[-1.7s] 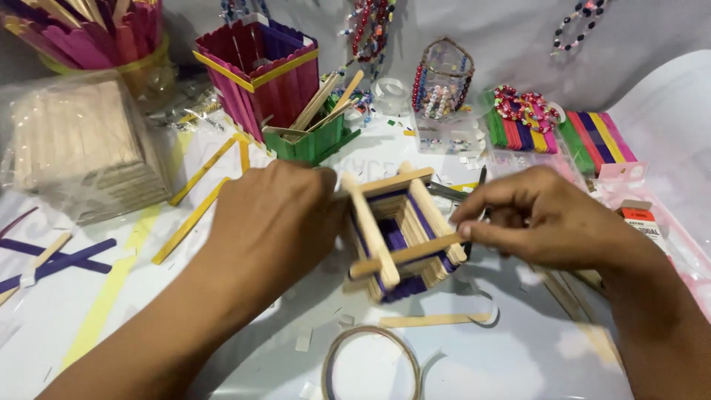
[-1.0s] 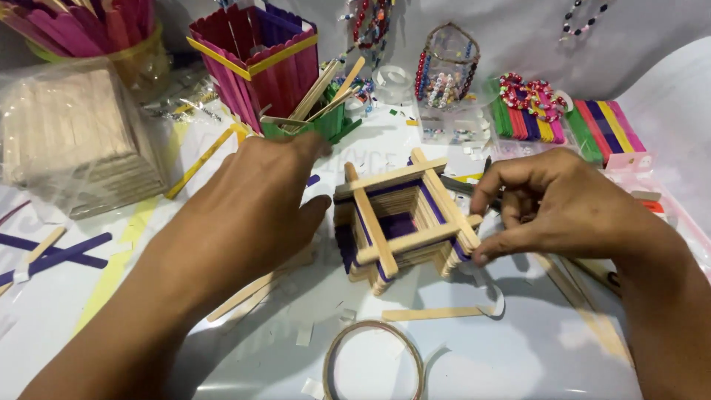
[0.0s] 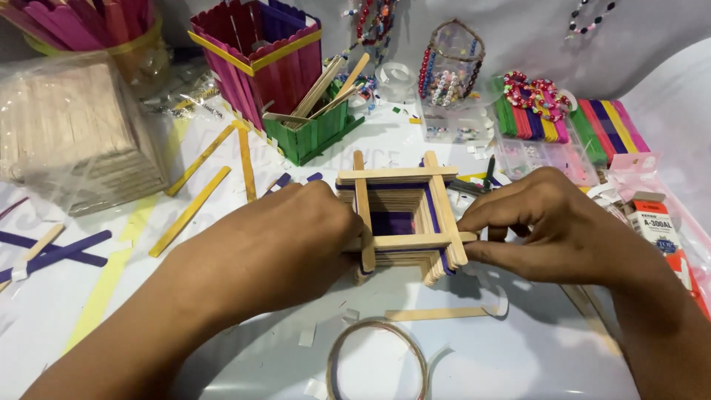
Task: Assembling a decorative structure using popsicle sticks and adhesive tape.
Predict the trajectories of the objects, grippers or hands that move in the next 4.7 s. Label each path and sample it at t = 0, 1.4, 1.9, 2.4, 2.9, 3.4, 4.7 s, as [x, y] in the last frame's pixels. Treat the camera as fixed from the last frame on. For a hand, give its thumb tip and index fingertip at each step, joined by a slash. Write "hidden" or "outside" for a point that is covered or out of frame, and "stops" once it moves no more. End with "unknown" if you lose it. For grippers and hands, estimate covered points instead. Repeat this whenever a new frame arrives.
plain wooden popsicle stick: [439, 313] [439, 313] [439, 313] [439, 313] [439, 313] [474, 304] [250, 104]
left hand: [337, 253]/[322, 269] [305, 227]/[300, 229] [272, 263]/[274, 230] [245, 236]/[243, 245] [258, 235]/[241, 236] [375, 196]/[371, 182] [344, 120]/[371, 120]
right hand: [456, 252]/[448, 244] [490, 240]/[470, 205] [508, 174]/[514, 153] [510, 183]/[517, 169] [494, 345]/[484, 323] [490, 309]/[492, 314] [480, 375]/[448, 343]

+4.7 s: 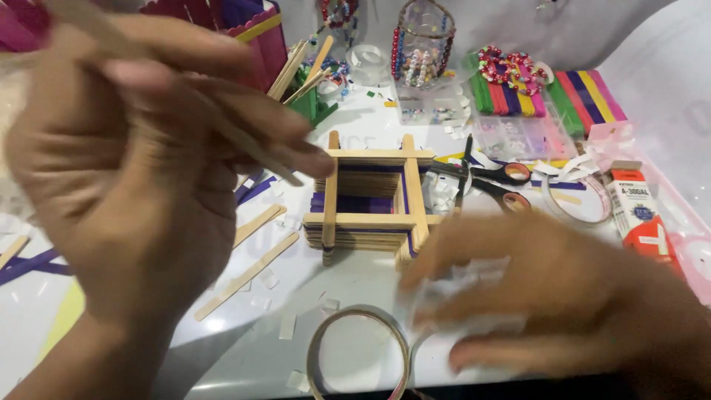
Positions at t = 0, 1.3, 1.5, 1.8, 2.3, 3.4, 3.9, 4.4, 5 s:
roll of white double-sided tape: [358, 356] [454, 377] [453, 365] [458, 351] [467, 318] [521, 322] [502, 315] [495, 310] [489, 307]
plain wooden popsicle stick: [183, 94] [355, 229] [406, 330] [374, 342] [320, 361] [395, 234] [399, 227] [407, 229] [406, 231]
left hand: [269, 104]/[313, 103] [420, 339]/[459, 218] outside/[444, 377] outside [444, 279]/[422, 282] [414, 238]/[432, 214] [412, 242]/[427, 199] [415, 239]/[439, 195] [413, 238]/[430, 192]
right hand: [446, 358]/[415, 328] [469, 363]/[432, 372] [456, 376]/[427, 373] [450, 360]/[408, 351] [467, 376]/[417, 301] [474, 263]/[460, 284] [460, 251]/[450, 272] [456, 251]/[448, 266] [458, 255]/[450, 265]

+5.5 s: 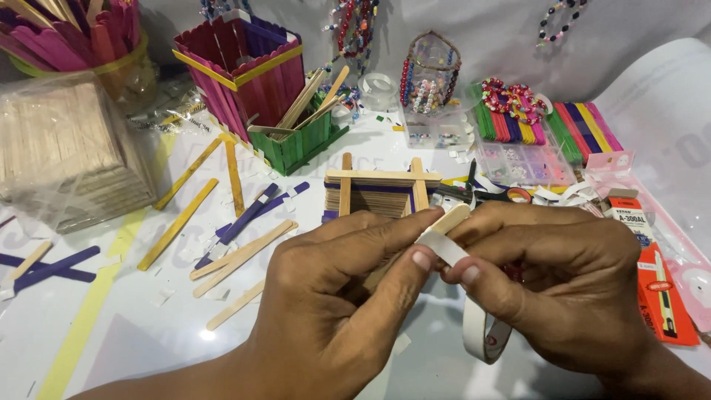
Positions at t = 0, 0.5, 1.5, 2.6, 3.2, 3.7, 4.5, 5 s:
roll of white double-sided tape: [488, 318] [488, 319] [499, 339] [479, 362] [418, 365] [402, 296] [395, 281] [378, 299]
black-handled scissors: [489, 196] [489, 196] [489, 196] [489, 196] [489, 196] [495, 206] [521, 181] [587, 235]
plain wooden popsicle stick: [418, 244] [417, 244] [432, 276] [458, 354] [393, 312] [381, 267] [365, 244] [360, 250]
left hand: [426, 253]/[438, 209] [421, 249]/[438, 207] [440, 273]/[456, 269] [466, 355]/[477, 345] [411, 314]/[405, 332] [398, 260]/[377, 287] [388, 244]/[365, 270] [368, 264]/[390, 228]
right hand: [458, 266]/[450, 272] [456, 270]/[450, 274] [452, 281]/[510, 314] [484, 330]/[450, 335] [521, 156]/[516, 131] [516, 234]/[516, 205] [544, 200]/[512, 172] [615, 297]/[551, 223]

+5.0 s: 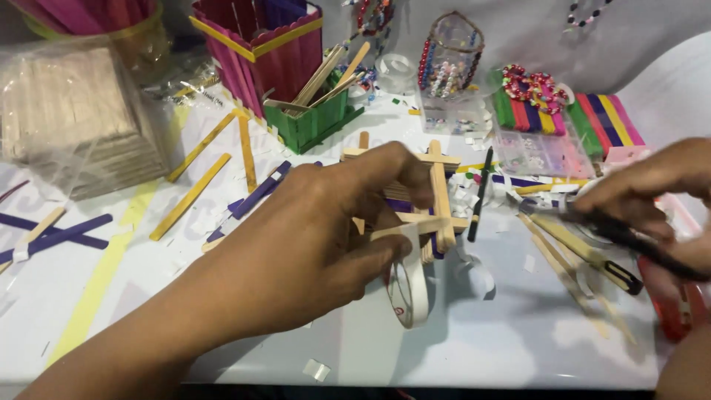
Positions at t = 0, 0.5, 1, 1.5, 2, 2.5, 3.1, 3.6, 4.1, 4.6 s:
roll of white double-sided tape: [407, 283] [398, 306] [386, 320] [389, 317] [389, 321] [398, 334] [412, 352] [468, 301] [536, 330] [524, 308]
black-handled scissors: [617, 231] [553, 281] [523, 292] [512, 296] [507, 301] [526, 303] [522, 195] [516, 188] stops
plain wooden popsicle stick: [389, 233] [388, 266] [385, 290] [388, 296] [390, 300] [404, 290] [403, 283] [405, 250] [374, 213] [412, 203]
left hand: [396, 248]/[422, 212] [383, 291]/[428, 268] [363, 318]/[443, 247] [385, 323]/[450, 272] [368, 332]/[449, 277] [391, 333]/[445, 273] [436, 309]/[393, 325] [464, 279]/[450, 303] [462, 253]/[461, 186] [427, 212]/[462, 195]
right hand: [640, 295]/[575, 218] [638, 347]/[543, 283] [593, 363]/[514, 283] [575, 358]/[506, 295] [564, 369]/[518, 304] [591, 356]/[525, 309] [528, 235]/[550, 204] [462, 325]/[446, 266] [505, 294]/[520, 315] [497, 290]/[520, 273]

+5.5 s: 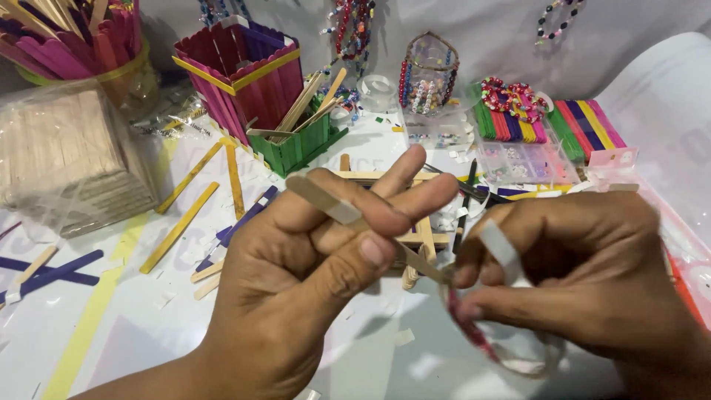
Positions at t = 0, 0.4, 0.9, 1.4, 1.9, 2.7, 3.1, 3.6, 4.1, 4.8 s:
roll of white double-sided tape: [502, 317] [498, 307] [536, 323] [489, 339] [479, 316] [484, 319] [495, 330] hidden hidden [454, 375]
plain wooden popsicle stick: [369, 230] [376, 232] [422, 326] [407, 254] [415, 256] [419, 268] [425, 278] [439, 314] [429, 286] [365, 375]
left hand: [382, 244]/[392, 230] [391, 247]/[400, 239] [435, 345]/[439, 352] [419, 255]/[435, 249] [425, 267]/[437, 256] [429, 272]/[440, 268] [432, 272]/[446, 274] [453, 329]/[448, 310] [434, 288]/[439, 285] [394, 331]/[392, 334]
right hand: [454, 307]/[489, 289] [475, 262]/[512, 256] [463, 312]/[492, 307] [461, 276]/[451, 308] [446, 267]/[449, 290] [440, 273]/[459, 304] [447, 281]/[456, 303] [453, 312]/[460, 332] [444, 280]/[454, 315] [520, 229]/[455, 180]

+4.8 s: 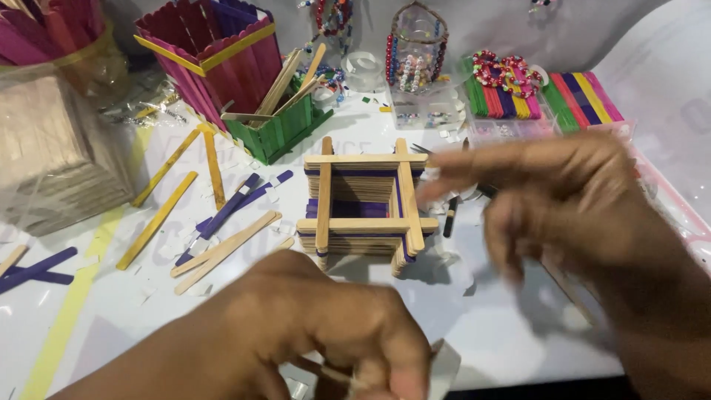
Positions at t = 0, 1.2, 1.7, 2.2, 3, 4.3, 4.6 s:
roll of white double-sided tape: [435, 372] [376, 289] [371, 310] [357, 297] [364, 315] [412, 307] [412, 307]
black-handled scissors: [484, 188] [500, 166] [593, 175] [542, 272] [508, 277] [559, 234] [559, 190]
plain wooden popsicle stick: [339, 376] [355, 246] [340, 271] [336, 277] [351, 291] [351, 244] [368, 254]
left hand: [369, 328]/[370, 330] [335, 260]/[380, 255] [333, 276]/[359, 313] [324, 285]/[382, 262] [312, 293]/[364, 305] [363, 245]/[352, 277] [368, 253]/[366, 278]
right hand: [506, 211]/[439, 160] [529, 185]/[524, 165] [632, 232]/[562, 181] [603, 321]/[538, 265] [572, 309]/[500, 259] [602, 277]/[551, 229] [588, 232]/[554, 184]

